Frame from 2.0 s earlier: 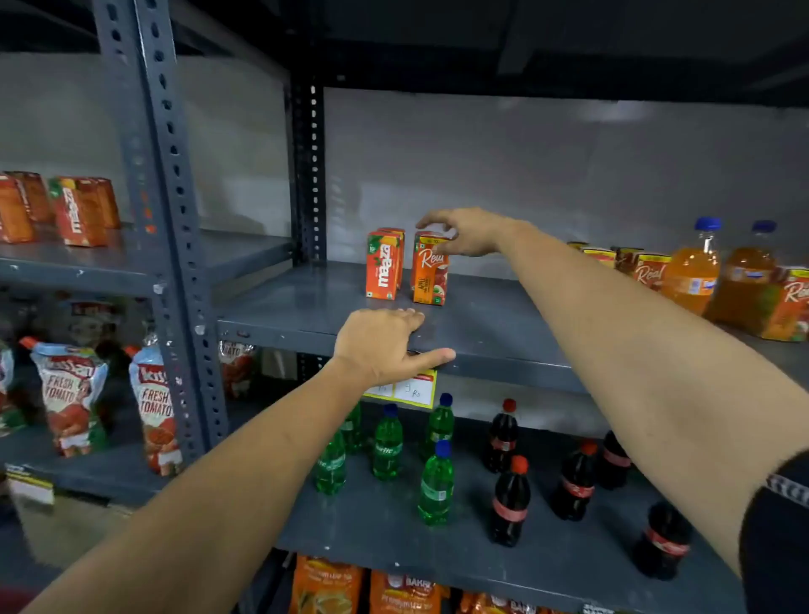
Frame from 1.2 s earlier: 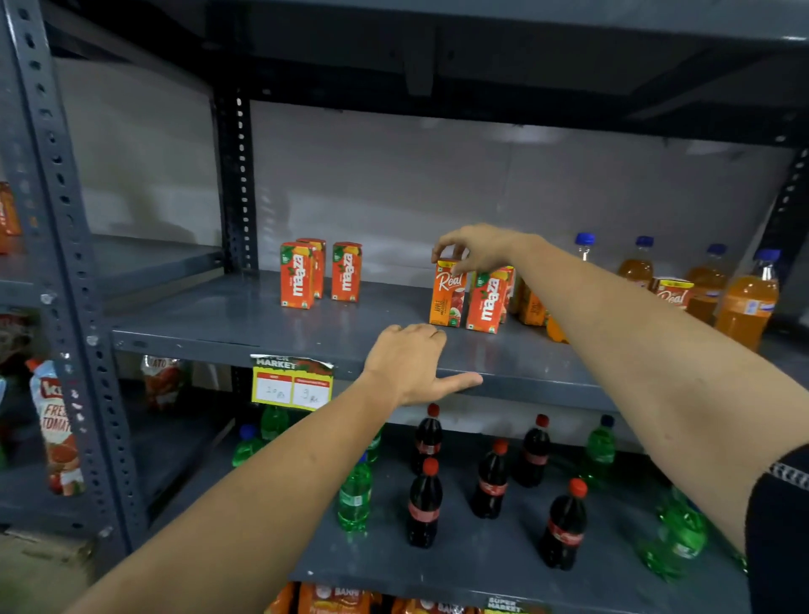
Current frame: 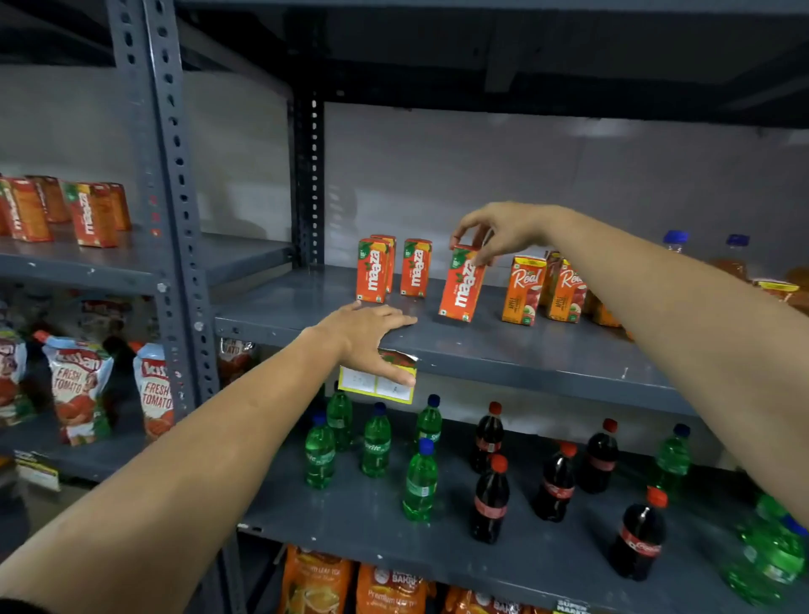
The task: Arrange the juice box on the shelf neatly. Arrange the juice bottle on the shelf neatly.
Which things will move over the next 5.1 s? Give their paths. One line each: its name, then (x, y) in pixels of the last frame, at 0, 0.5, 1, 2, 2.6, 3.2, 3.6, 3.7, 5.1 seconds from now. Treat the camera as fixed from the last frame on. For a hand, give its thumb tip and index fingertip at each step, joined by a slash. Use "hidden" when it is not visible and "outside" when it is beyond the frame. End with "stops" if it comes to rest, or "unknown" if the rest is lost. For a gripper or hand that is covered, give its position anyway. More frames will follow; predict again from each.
red Maaza juice box: (461, 284) (411, 275) stops
orange Real juice box: (775, 290) (775, 290) (775, 290) (775, 290) (774, 316) (750, 327) (648, 305) (643, 304) (610, 293)
left hand: (411, 380)/(414, 315) (399, 373)/(407, 316) (418, 374)/(424, 317) (764, 413)/(718, 360) (771, 414)/(725, 363) (712, 399)/(656, 351) (694, 389)/(633, 342) (695, 391)/(632, 343) (373, 267)/(352, 257)
right hand: (471, 260)/(455, 245) (417, 255)/(402, 241) (536, 241)/(531, 227) (733, 247)/(723, 237) (775, 299)/(749, 273) (755, 296)/(730, 284) (653, 279)/(639, 266) (645, 281)/(633, 267) (501, 271)/(484, 266)

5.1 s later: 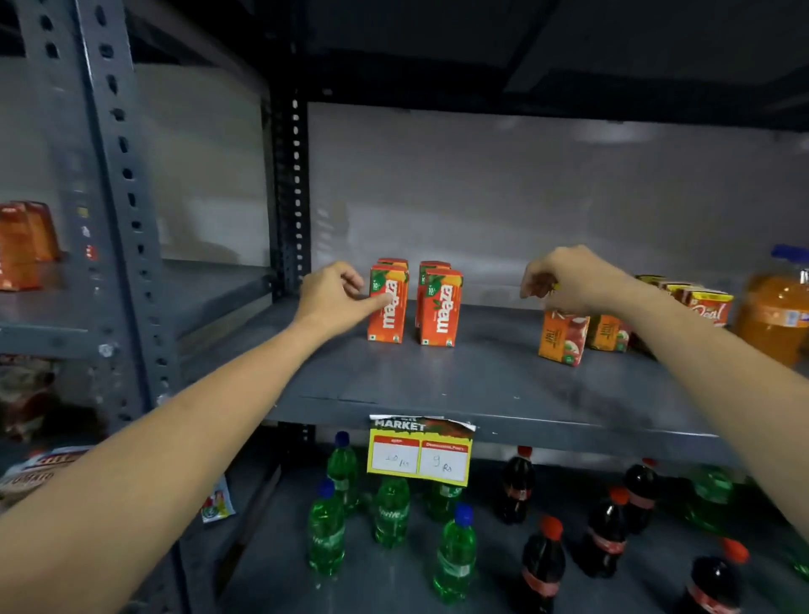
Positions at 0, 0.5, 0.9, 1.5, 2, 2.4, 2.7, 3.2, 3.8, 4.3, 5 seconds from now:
orange Real juice box: (564, 337) (564, 337) (564, 337) (564, 337) (564, 337) (568, 323) (614, 326) (624, 330) (630, 330) (633, 329) (649, 329)
orange Real juice box: (708, 308) (708, 308) (708, 308) (708, 308) (708, 308) (707, 327) (716, 334) (716, 334) (712, 337) stops
left hand: (390, 301)/(361, 289) (386, 313)/(371, 287) (385, 313)/(374, 290) (380, 293)/(352, 285) (544, 291)/(535, 268) (590, 313)/(591, 285) (639, 310)/(633, 285) (645, 327)/(614, 303) (651, 346)/(618, 316) (659, 354)/(619, 317) (748, 328)/(715, 297)
right hand: (548, 301)/(525, 294) (438, 326)/(445, 299) (435, 320)/(441, 295) (455, 320)/(469, 300) (615, 286)/(618, 275) (706, 316)/(679, 290) (707, 311)/(677, 292) (709, 319)/(696, 281) (698, 349)/(692, 322) (700, 348)/(686, 320) outside

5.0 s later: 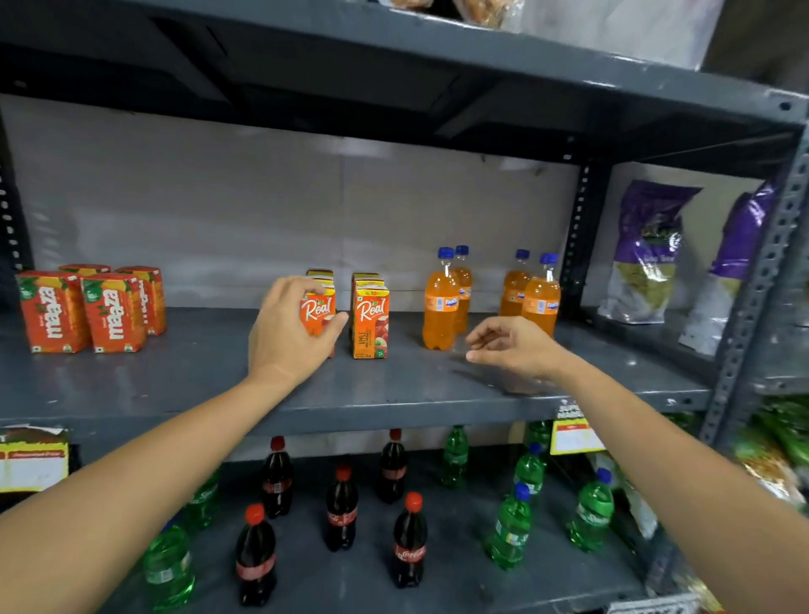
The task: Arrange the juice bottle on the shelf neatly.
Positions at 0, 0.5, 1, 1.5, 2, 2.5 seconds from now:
orange Fanta bottle: (441, 303) (441, 303) (460, 302) (484, 306) stops
left hand: (351, 314)/(329, 289) (468, 297)/(422, 265) (477, 310)/(447, 281) (495, 317)/(470, 285) (492, 316)/(473, 285) (487, 315)/(470, 285)
right hand: (471, 357)/(472, 344) (555, 288)/(569, 275) (538, 313)/(537, 293) stops

